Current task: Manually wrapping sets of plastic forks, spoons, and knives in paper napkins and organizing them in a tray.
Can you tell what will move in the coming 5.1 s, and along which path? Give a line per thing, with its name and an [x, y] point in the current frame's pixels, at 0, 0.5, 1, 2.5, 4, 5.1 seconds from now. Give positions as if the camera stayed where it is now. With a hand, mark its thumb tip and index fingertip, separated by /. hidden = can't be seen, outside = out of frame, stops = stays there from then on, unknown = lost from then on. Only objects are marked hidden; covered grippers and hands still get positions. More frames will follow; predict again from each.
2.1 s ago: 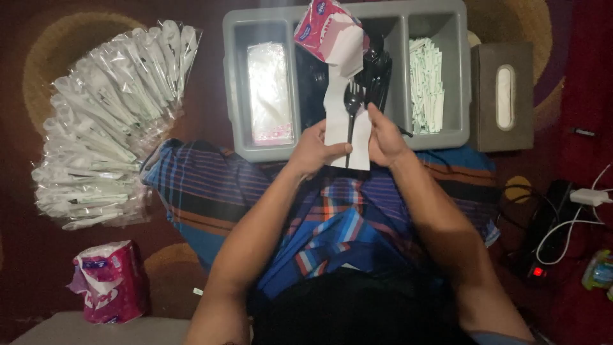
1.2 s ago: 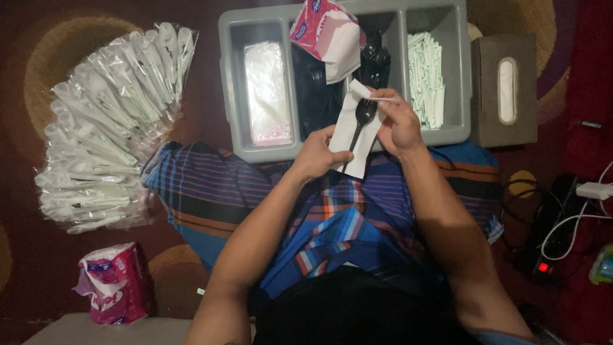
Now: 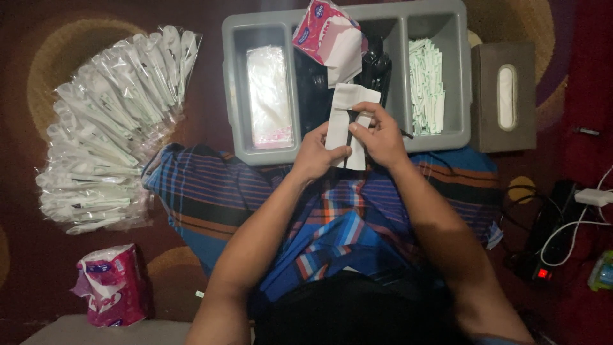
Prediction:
white paper napkin: [351, 125] [351, 124] [352, 122] [344, 126] [342, 126] [338, 130]
left hand: [352, 152]/[346, 129] [351, 151]/[343, 129] [352, 151]/[344, 133] [336, 120]/[337, 113] [330, 120]/[318, 103] [335, 123]/[333, 117]
right hand: [351, 124]/[355, 107] [350, 126]/[354, 110] [351, 124]/[356, 109] [339, 140]/[342, 121] [343, 139]/[341, 123] [340, 146]/[338, 125]

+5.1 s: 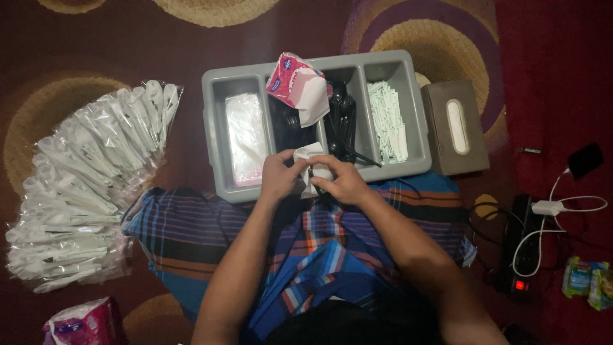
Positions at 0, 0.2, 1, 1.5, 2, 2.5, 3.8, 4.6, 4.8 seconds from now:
white paper napkin: [311, 167] [311, 167] [315, 166] [314, 166] [313, 166] [310, 168] [307, 169] [297, 162] [295, 162]
black plastic fork and spoon set: hidden hidden [312, 171] [312, 171] [314, 172] [312, 171] [310, 172] [298, 163] [296, 160]
left hand: [308, 161]/[305, 156] [311, 159]/[307, 157] [303, 154]/[308, 156] [305, 154]/[306, 152] [307, 155]/[307, 152] [306, 154]/[305, 151] [305, 154]/[309, 154] [275, 142]/[278, 146] [270, 140]/[273, 143]
right hand: [314, 181]/[310, 162] [312, 180]/[307, 157] [314, 184]/[311, 155] [314, 178]/[328, 134] [314, 180]/[319, 144] [312, 180]/[309, 156] [313, 180]/[308, 166] [322, 169]/[317, 157] [324, 168]/[318, 156]

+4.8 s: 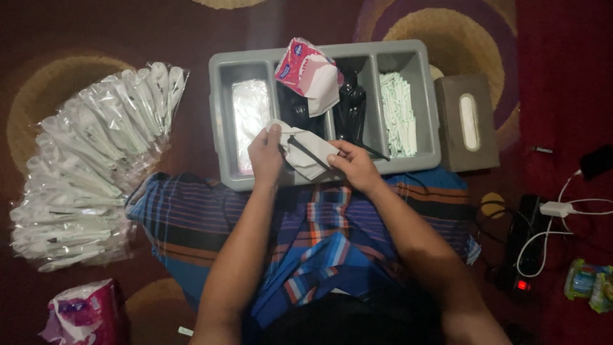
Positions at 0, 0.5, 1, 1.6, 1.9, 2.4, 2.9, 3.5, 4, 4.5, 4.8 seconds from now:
white paper napkin: [302, 150] [300, 146] [293, 145] [296, 150] [294, 151] [292, 152] [292, 151] [300, 158] [307, 162] [308, 158] [328, 138]
black plastic fork and spoon set: [303, 149] [301, 148] [296, 146] [296, 150] [295, 149] [291, 148] [291, 150] [302, 159] [311, 162] [312, 159] [330, 140]
left hand: [277, 127]/[280, 130] [272, 125]/[277, 130] [270, 124]/[275, 125] [265, 124]/[269, 121] [267, 126]/[270, 122] [268, 125]/[271, 122] [270, 125]/[272, 122] [292, 127]/[292, 122] [304, 135]/[313, 129] [305, 135]/[313, 124] [312, 142]/[316, 131]
right hand: [331, 158]/[326, 146] [328, 158]/[330, 157] [326, 156]/[325, 156] [326, 163]/[325, 156] [325, 160]/[325, 156] [320, 169]/[323, 172] [319, 174]/[322, 174] [316, 193]/[311, 140] [316, 201]/[313, 140] [314, 198]/[313, 136] [321, 177]/[342, 117]

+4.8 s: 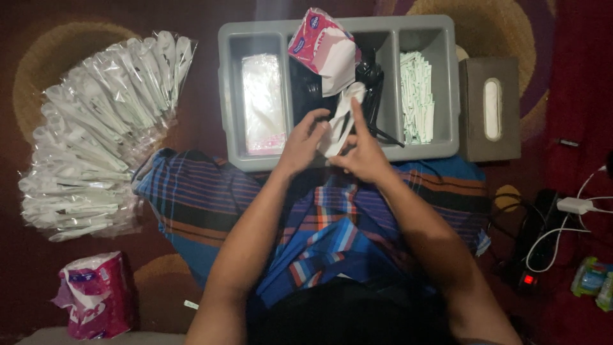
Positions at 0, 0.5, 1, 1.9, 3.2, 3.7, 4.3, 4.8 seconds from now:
white paper napkin: [341, 121] [362, 110] [366, 109] [361, 110] [373, 106] [381, 105] [388, 106] [547, 86]
black plastic fork and spoon set: [344, 123] [366, 111] hidden hidden hidden hidden hidden hidden
left hand: [324, 125]/[328, 113] [335, 140]/[334, 127] [348, 148]/[348, 145] [344, 141]/[338, 148] [352, 143]/[352, 129] [354, 145]/[357, 136] [355, 148]/[347, 149] [384, 129]/[383, 121]
right hand: [332, 162]/[357, 99] [344, 146]/[384, 90] [347, 146]/[384, 89] [345, 146]/[376, 93] [358, 133]/[390, 91] [360, 132]/[399, 96] [371, 126]/[416, 92] [519, 97]/[580, 83]

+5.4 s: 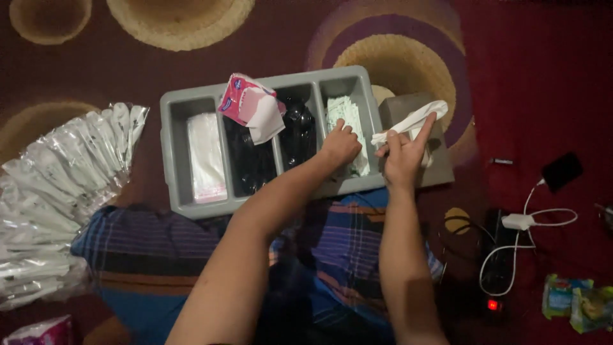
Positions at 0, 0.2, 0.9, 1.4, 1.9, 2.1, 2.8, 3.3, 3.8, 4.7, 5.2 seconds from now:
white paper napkin: [410, 123] [410, 124] [377, 124] [265, 154] [237, 175] [234, 175] [238, 180] [237, 175] [241, 174] [239, 177] [248, 176]
paper-wrapped toothpick: hidden hidden [290, 120] [236, 181] [238, 193] [236, 197] [238, 201] [237, 194] [241, 193] [239, 195] [244, 199]
left hand: [352, 145]/[349, 147] [355, 147]/[352, 147] [290, 129]/[286, 127] [232, 193]/[224, 174] [231, 196]/[230, 189] [233, 196]/[231, 189] [235, 200]/[237, 194] [231, 201]/[227, 183] [240, 202]/[237, 190] [239, 199]/[239, 196] [244, 199]/[244, 196]
right hand: [394, 133]/[435, 117] [393, 134]/[436, 118] [356, 140]/[402, 116] [256, 181]/[277, 140] [238, 203]/[244, 159] [234, 203]/[240, 160] [240, 209]/[238, 165] [241, 202]/[243, 158] [243, 201]/[244, 157] [239, 204]/[240, 160] [242, 210]/[239, 162]

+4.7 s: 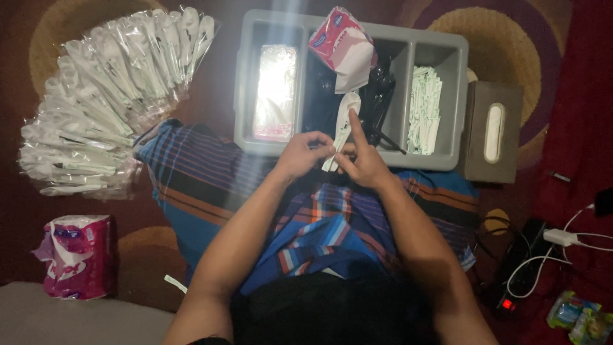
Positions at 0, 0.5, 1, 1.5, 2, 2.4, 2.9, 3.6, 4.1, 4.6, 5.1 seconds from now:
white paper napkin: [343, 127] [350, 129] [351, 130] [355, 127] [353, 128] [352, 127] [355, 129] [350, 127] [307, 89] [243, 62] [225, 61]
paper-wrapped toothpick: [337, 147] [340, 151] [342, 150] [347, 144] [346, 145] [346, 142] [348, 142] [343, 139] [309, 120] [271, 100] [230, 78]
left hand: [333, 150]/[331, 147] [335, 152]/[333, 148] [338, 152]/[335, 149] [340, 150]/[336, 147] [343, 152]/[340, 140] [344, 151]/[341, 143] [342, 150]/[342, 143] [338, 147]/[336, 142] [305, 116]/[303, 112] [250, 93]/[247, 86] [233, 91]/[233, 85]
right hand: [337, 156]/[356, 110] [339, 162]/[352, 112] [342, 164]/[353, 111] [342, 160]/[360, 109] [342, 160]/[362, 110] [340, 159]/[364, 108] [340, 159]/[374, 106] [338, 163]/[368, 108] [392, 127]/[399, 106] [350, 142]/[349, 124] [271, 127]/[265, 112]

